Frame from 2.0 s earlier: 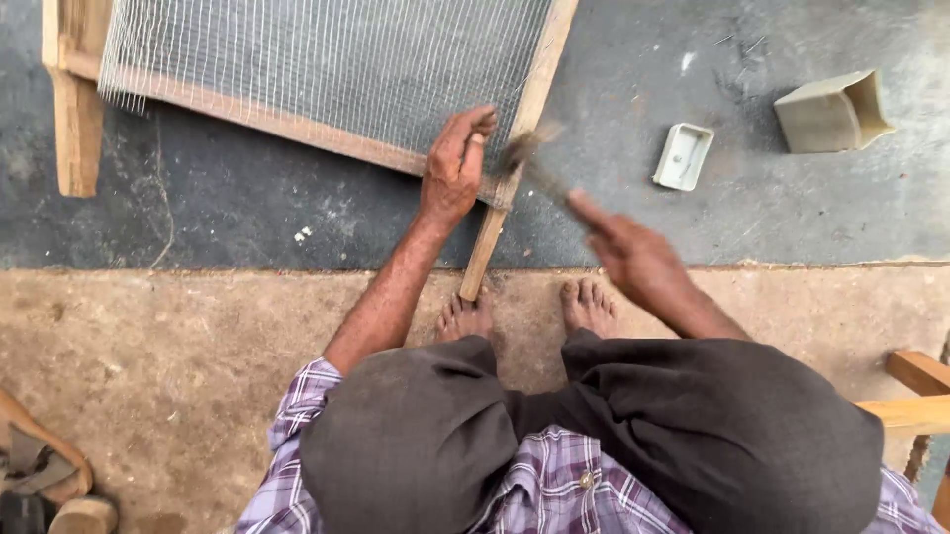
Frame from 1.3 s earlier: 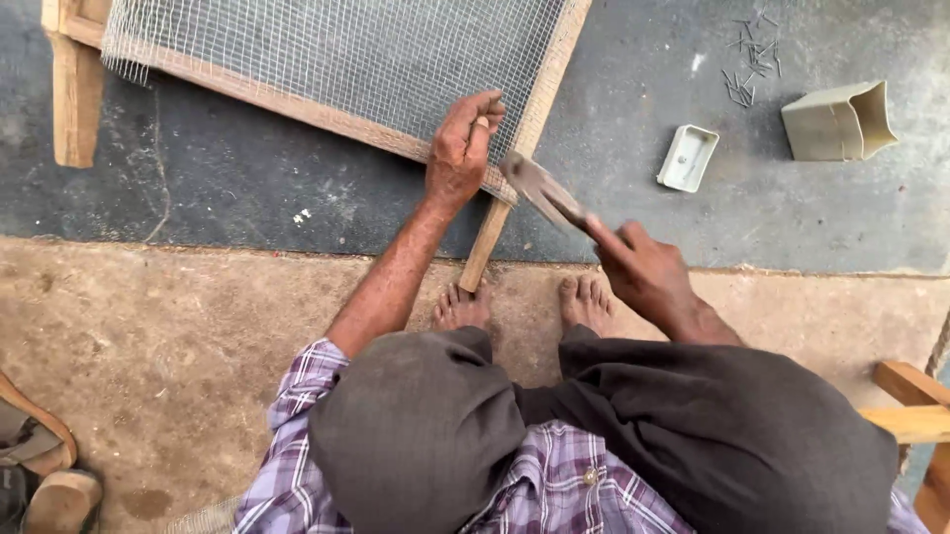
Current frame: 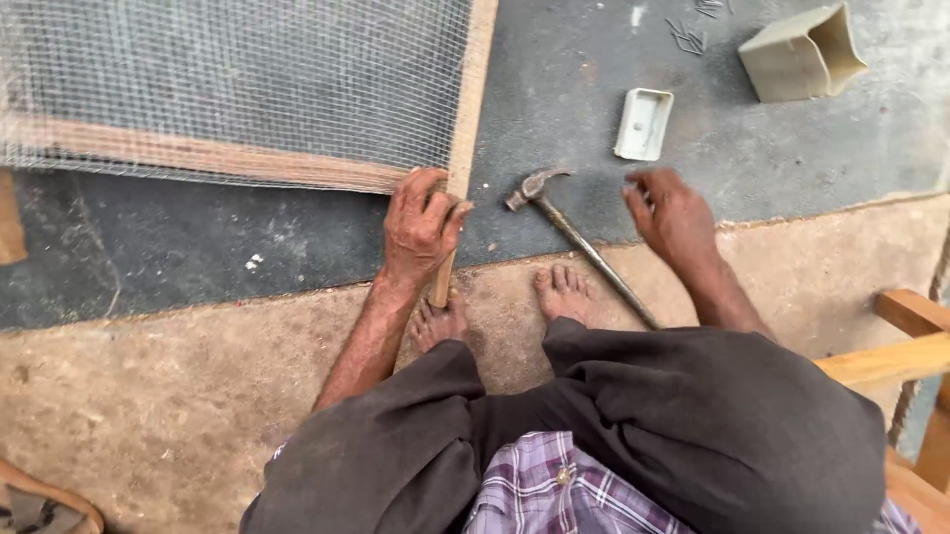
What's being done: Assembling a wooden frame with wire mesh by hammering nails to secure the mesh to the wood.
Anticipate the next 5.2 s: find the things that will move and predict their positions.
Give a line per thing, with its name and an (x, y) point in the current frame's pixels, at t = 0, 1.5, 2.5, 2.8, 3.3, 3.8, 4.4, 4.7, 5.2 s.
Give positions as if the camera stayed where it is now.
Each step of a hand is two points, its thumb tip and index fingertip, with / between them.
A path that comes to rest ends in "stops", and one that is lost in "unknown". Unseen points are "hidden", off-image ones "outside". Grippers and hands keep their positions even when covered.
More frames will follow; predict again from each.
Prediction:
claw hammer: (576, 237) (576, 237) (576, 237) (576, 237) (576, 237) (576, 237) (551, 261) (554, 244) (504, 239)
wooden frame with handles: (252, 89) (128, 272) stops
wire mesh sheet: (245, 82) (147, 262) stops
left hand: (474, 211)/(456, 208) (445, 206)/(437, 180) (433, 208)/(435, 192) (432, 209)/(426, 202) (425, 213)/(419, 209) (421, 214)/(416, 207) (419, 231)/(414, 222) (411, 212)/(408, 204) (432, 208)/(425, 198)
right hand: (626, 191)/(633, 182) (730, 30)/outside (471, 235)/(461, 203) (472, 270)/(455, 231) (470, 288)/(455, 238) (464, 284)/(443, 243) (550, 286)/(555, 235) (564, 271)/(571, 236) (540, 279)/(521, 230)

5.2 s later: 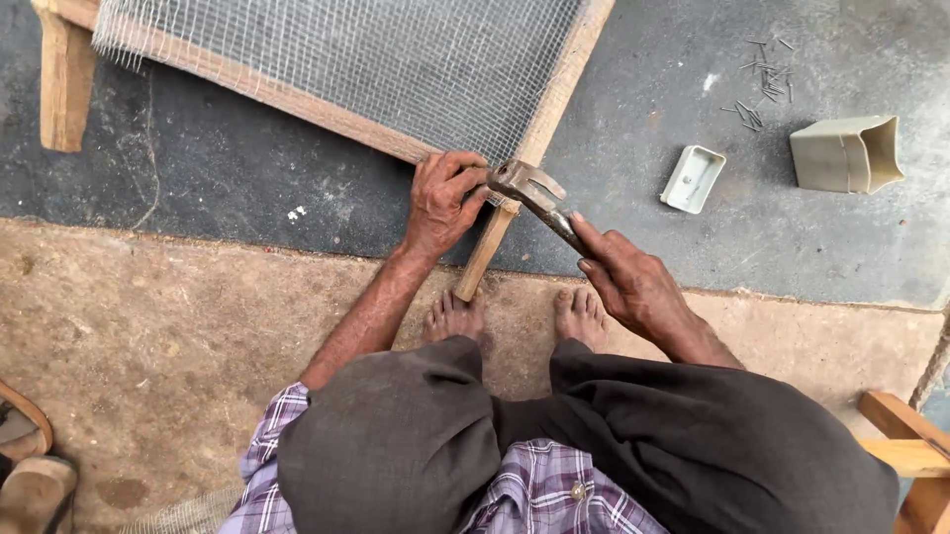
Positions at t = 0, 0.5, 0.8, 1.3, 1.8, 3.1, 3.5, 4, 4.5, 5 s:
claw hammer: (558, 223) (565, 207) (556, 214) (584, 223) (565, 247) (609, 259) (663, 330) stops
wooden frame with handles: (334, 67) (334, 67) (334, 67) (334, 67) (334, 67) (334, 67) (334, 67) (334, 67) (334, 67) outside
left hand: (489, 189)/(486, 179) (486, 188)/(485, 176) (485, 204)/(475, 153) (475, 207)/(473, 169) (476, 199)/(470, 156) (518, 201)/(489, 148) (493, 241)/(465, 197) (506, 164)/(479, 116) (418, 200)/(403, 169) (267, 218)/(270, 199)
right hand: (582, 269)/(577, 215) (571, 262)/(567, 215) (570, 264)/(562, 214) (576, 260)/(580, 213) (582, 250)/(577, 209) (598, 282)/(602, 257) (597, 221)/(599, 199) unknown

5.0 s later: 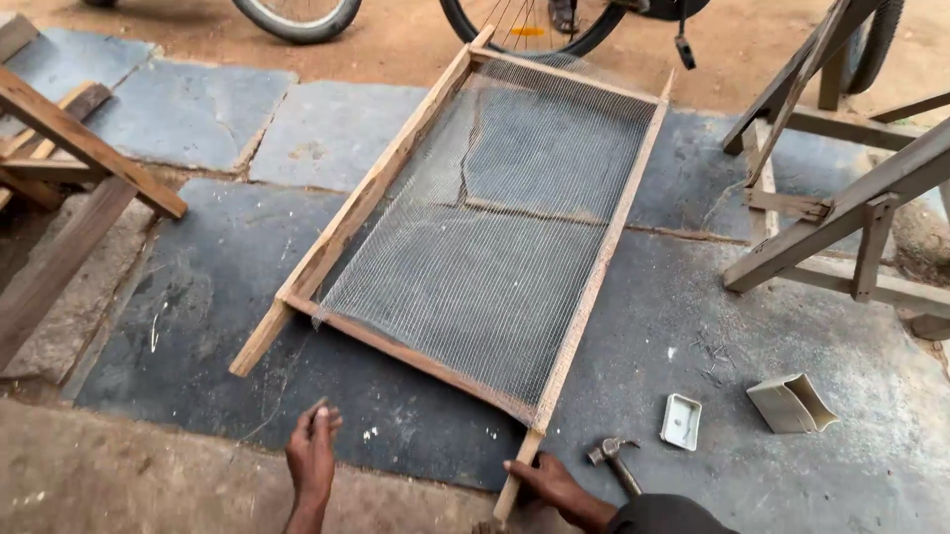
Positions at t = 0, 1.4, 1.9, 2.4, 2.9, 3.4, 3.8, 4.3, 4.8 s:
wooden frame with handles: (487, 223) (454, 264) (422, 223) (413, 210) (412, 205) (425, 215) (425, 196) (424, 217) (424, 217)
wire mesh sheet: (496, 225) (473, 282) (436, 236) (421, 220) (413, 215) (412, 204) (416, 212) (421, 221) (413, 240)
left hand: (319, 410)/(324, 401) outside/(247, 521) (310, 422)/(273, 403) (329, 352)/(323, 366) (279, 346)/(294, 349) (316, 225)/(299, 223) (300, 362)/(291, 368) (293, 364)/(281, 373) (283, 384)/(275, 394)
right hand: (510, 463)/(520, 473) (615, 506)/(637, 501) (584, 381)/(603, 380) (571, 379)/(594, 379) (578, 394)/(599, 391) (573, 397)/(600, 372) (505, 356)/(513, 308) (514, 362)/(490, 334) (513, 361)/(481, 339)

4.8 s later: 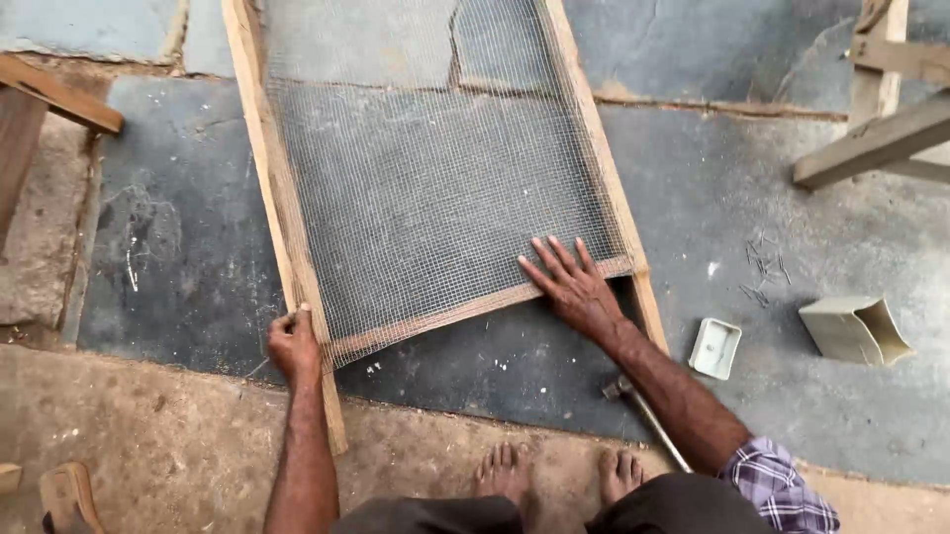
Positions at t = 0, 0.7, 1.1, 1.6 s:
wire mesh sheet: (430, 145) (448, 144) (450, 144) (432, 153)
left hand: (307, 310)/(301, 319) (306, 211)/(299, 225) (326, 191)/(300, 215) (242, 134)/(232, 159)
right hand: (557, 283)/(520, 260) (506, 319)/(496, 263) (505, 316)/(496, 265) (502, 325)/(497, 267)

